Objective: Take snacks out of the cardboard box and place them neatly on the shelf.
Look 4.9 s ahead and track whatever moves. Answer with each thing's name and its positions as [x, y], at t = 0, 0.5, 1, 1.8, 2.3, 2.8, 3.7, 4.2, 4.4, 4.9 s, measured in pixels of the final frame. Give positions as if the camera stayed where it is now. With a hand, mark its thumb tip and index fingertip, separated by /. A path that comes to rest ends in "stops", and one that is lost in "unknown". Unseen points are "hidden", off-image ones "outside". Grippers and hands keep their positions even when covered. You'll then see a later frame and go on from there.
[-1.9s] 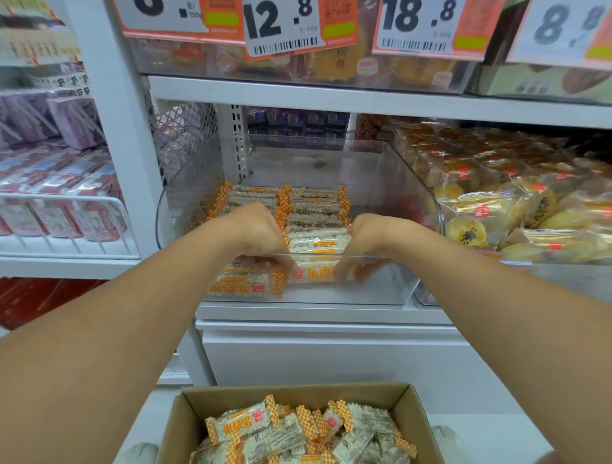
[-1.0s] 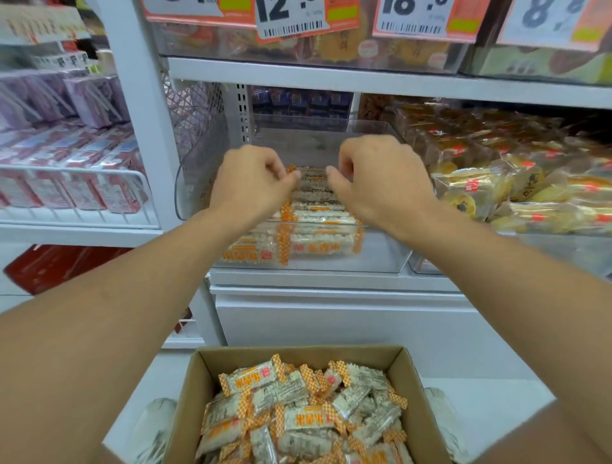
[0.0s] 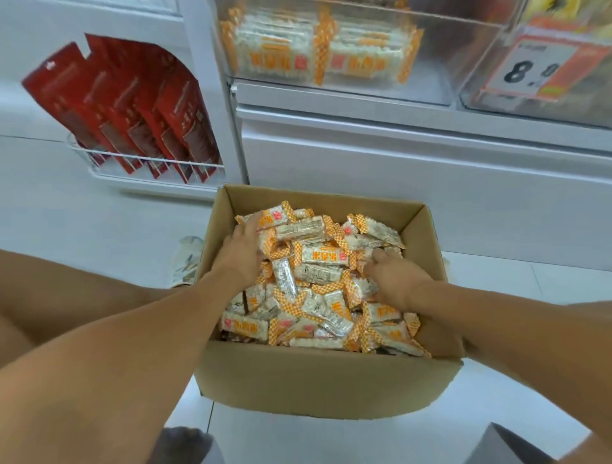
orange and white snack bar: [363, 289] [373, 96] [396, 6] [378, 35] [378, 35] [378, 35] hidden hidden hidden hidden
orange and white snack bar: hidden [300, 135] outside outside outside [393, 44] [377, 69] [385, 68] [381, 72] [365, 73]
left hand: [255, 257]/[258, 214] [333, 79]/[342, 125] outside outside [367, 53]/[363, 41] [346, 46]/[346, 38] [332, 45]/[332, 41] [340, 42]/[333, 40] [345, 41]/[337, 37] [353, 46]/[344, 20]
right hand: [373, 294]/[367, 270] [377, 97]/[345, 94] [400, 15]/[384, 6] outside outside [424, 13]/[413, 9] [382, 53]/[405, 51] [397, 54]/[417, 41] [389, 62]/[413, 51] outside/[425, 15]

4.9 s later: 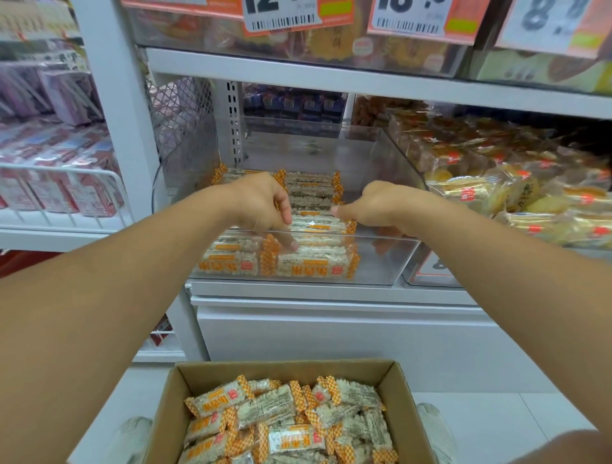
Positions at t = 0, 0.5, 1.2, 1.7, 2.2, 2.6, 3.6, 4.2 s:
bunch of orange and white snack bars: hidden hidden hidden [288, 401] [307, 421] [336, 343] [334, 226] [347, 241]
left hand: [299, 251]/[289, 227] [293, 198]/[284, 203] [250, 448]/[248, 400] [273, 415]/[245, 408] [296, 433]/[299, 425] [332, 372]/[327, 335] [331, 157]/[315, 173] [379, 240]/[376, 207]
right hand: [329, 212]/[357, 213] [329, 182]/[345, 192] outside/[338, 382] [323, 419]/[336, 406] [324, 401]/[321, 399] [361, 317]/[356, 311] [347, 199]/[334, 202] [379, 124]/[354, 176]

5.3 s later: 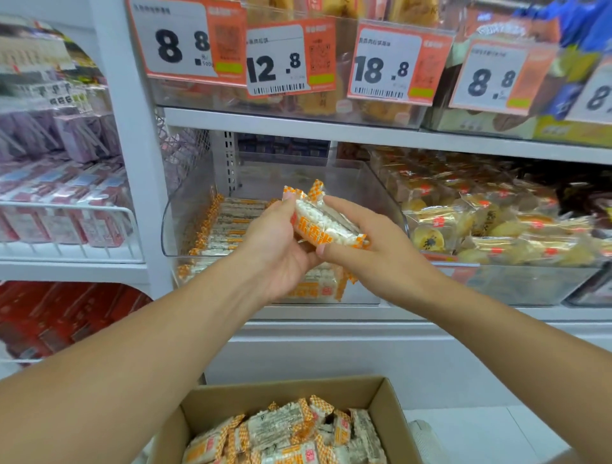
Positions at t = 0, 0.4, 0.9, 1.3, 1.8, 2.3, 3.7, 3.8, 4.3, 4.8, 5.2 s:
bunch of orange and white snack bars: [325, 225] [343, 193] [329, 209] [346, 231] [338, 225] stops
left hand: [288, 195]/[313, 206] [296, 200]/[292, 184] [290, 236]/[267, 267] [291, 233]/[271, 264] [290, 232]/[270, 264] [290, 231]/[268, 260] [290, 233]/[267, 263] [290, 234]/[268, 264] [289, 235]/[266, 264] [290, 234]/[268, 263] [288, 235]/[263, 265]
right hand: [314, 247]/[315, 196] [331, 205]/[332, 183] [338, 216]/[341, 220] [313, 221]/[331, 209] [351, 259]/[345, 233] [341, 236]/[343, 219] [346, 242]/[348, 216] [345, 235]/[349, 220] [336, 248]/[334, 216] [334, 243]/[332, 203] [345, 234]/[339, 219]

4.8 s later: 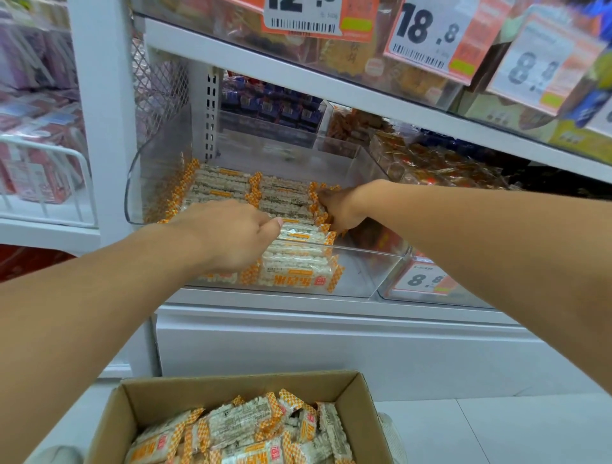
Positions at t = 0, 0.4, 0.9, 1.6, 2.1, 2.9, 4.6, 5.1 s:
bunch of orange and white snack bars: hidden hidden hidden hidden hidden outside [296, 383] [339, 277]
left hand: [286, 213]/[255, 244] [284, 214]/[249, 245] [285, 214]/[249, 244] [292, 210]/[283, 214] outside outside [332, 406]/[323, 386] [364, 335]/[328, 335]
right hand: [322, 230]/[322, 187] [334, 222]/[328, 205] [321, 213]/[325, 205] [352, 193]/[347, 194] outside outside [310, 368]/[298, 395] [392, 299]/[371, 227]

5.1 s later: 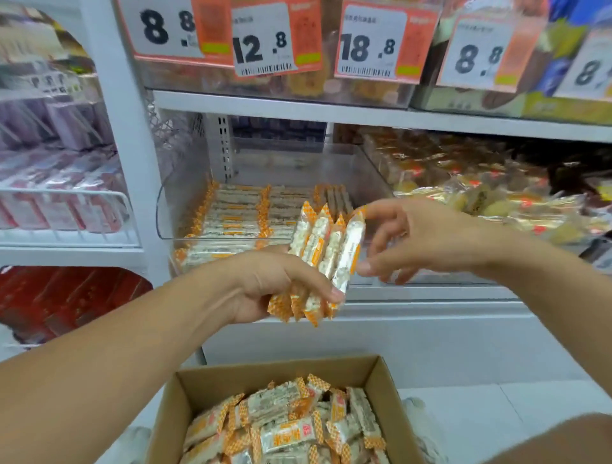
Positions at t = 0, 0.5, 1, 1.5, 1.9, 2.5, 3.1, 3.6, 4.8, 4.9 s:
bunch of orange and white snack bars: [320, 262] [329, 284] [332, 196] [351, 255] [351, 252] [357, 259] [362, 255] [364, 253] [353, 256] [353, 256]
left hand: [340, 305]/[318, 310] [366, 280]/[356, 265] [292, 224]/[276, 247] [293, 222]/[269, 256] [292, 223]/[274, 250] [346, 229]/[328, 260] [341, 219]/[325, 251] [339, 219]/[330, 248] [297, 218]/[283, 230] [294, 280]/[286, 280]
right hand: [358, 274]/[348, 219] [349, 311]/[320, 248] [328, 200]/[349, 187] [329, 252]/[357, 242] [327, 229]/[344, 222] [342, 250]/[340, 242] [351, 236]/[355, 233] [349, 238]/[355, 236] [332, 193]/[330, 196] [313, 284]/[319, 294]

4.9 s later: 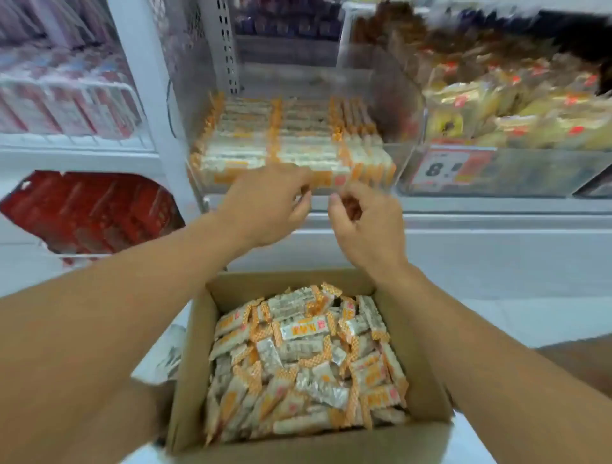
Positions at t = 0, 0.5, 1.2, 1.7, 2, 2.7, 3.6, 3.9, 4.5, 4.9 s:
bunch of orange and white snack bars: hidden hidden [268, 375] [293, 345] [283, 339] [267, 347] [297, 133] [296, 86] [237, 111] [234, 107]
left hand: [312, 192]/[303, 194] [230, 439]/[228, 376] [259, 345]/[255, 350] [308, 334]/[306, 333] [276, 311]/[288, 325] [276, 319]/[233, 315] [269, 78]/[289, 107] [250, 32]/[265, 71] [249, 125]/[238, 149] [248, 123]/[236, 147]
right hand: [332, 196]/[337, 207] [313, 428]/[322, 353] [321, 345]/[333, 340] [294, 314]/[301, 308] [282, 325]/[286, 327] [323, 340]/[324, 335] [283, 165]/[289, 89] [298, 105]/[309, 67] [245, 121]/[230, 82] [234, 110]/[228, 82]

